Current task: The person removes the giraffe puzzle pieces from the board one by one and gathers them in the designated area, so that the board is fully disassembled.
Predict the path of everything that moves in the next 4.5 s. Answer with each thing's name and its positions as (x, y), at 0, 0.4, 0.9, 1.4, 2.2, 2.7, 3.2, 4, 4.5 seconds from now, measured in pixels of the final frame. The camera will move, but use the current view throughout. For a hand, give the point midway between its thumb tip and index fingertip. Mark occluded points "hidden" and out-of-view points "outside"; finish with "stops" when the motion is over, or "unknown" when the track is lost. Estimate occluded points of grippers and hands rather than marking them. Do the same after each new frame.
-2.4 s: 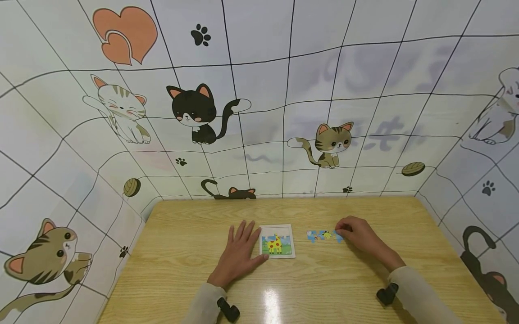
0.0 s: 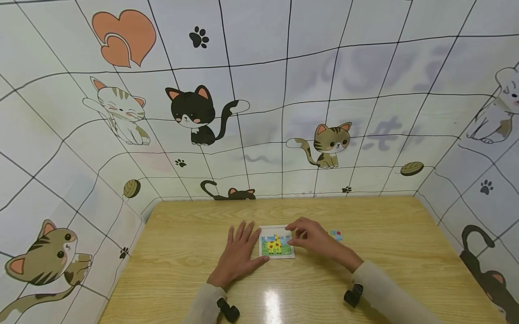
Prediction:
right hand: (291, 237) (283, 239) (277, 241) (275, 243) stops

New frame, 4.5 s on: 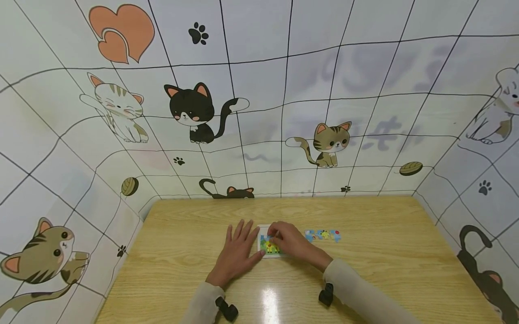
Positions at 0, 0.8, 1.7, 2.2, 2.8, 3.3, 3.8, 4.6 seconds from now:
blue and green puzzle piece with a yellow edge: (265, 240) (276, 233) (300, 237) (306, 241) (310, 245) stops
right hand: (272, 239) (285, 232) (307, 237) (314, 241) (317, 244) stops

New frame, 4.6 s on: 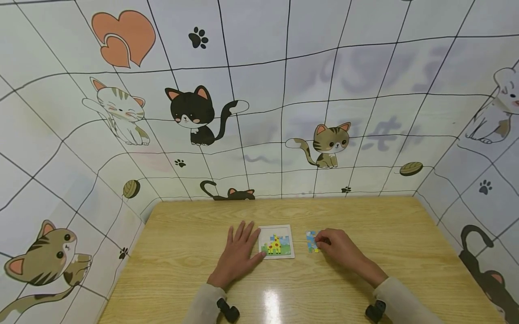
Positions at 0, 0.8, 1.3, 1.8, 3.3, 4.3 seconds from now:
right hand: (319, 244) (310, 242) (299, 240) (289, 238) (279, 241) (280, 243)

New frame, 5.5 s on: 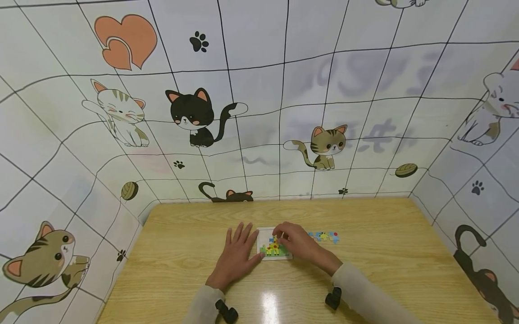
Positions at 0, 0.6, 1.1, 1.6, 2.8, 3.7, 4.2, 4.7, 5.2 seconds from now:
yellow giraffe body puzzle piece: (274, 243) (275, 243) (281, 239) (299, 238) (325, 247) stops
right hand: (278, 238) (279, 240) (287, 234) (304, 233) (330, 240) (327, 243) (327, 242) (328, 245) (329, 247)

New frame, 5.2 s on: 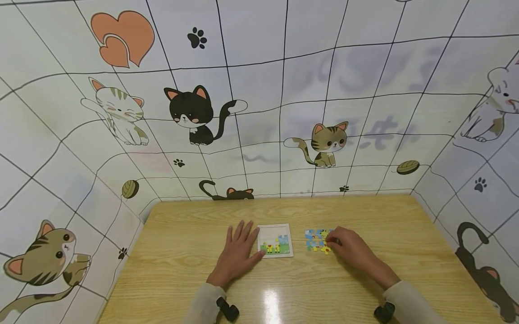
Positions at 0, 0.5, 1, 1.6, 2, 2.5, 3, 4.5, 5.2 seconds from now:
blue and green puzzle piece: (284, 239) (284, 239) (284, 239) (284, 239) (284, 239) (284, 240) (284, 240) (309, 235) (330, 236)
right hand: (330, 244) (324, 242) (308, 240) (294, 241) (290, 242) (289, 243) (288, 243) (314, 234) (337, 235)

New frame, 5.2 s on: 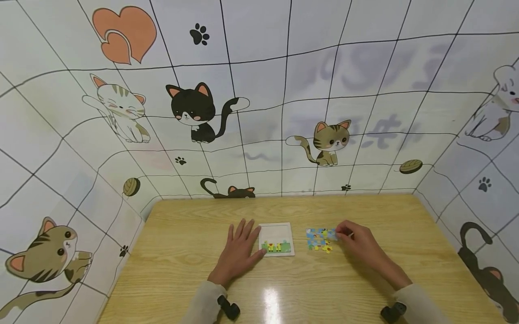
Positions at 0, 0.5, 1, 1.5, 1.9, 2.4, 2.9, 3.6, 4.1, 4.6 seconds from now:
blue and green puzzle piece: (332, 235) (340, 241) stops
right hand: (339, 235) (347, 239) (346, 242) (345, 242) (344, 244) (344, 243) (338, 239) (309, 242) (290, 244) (279, 245)

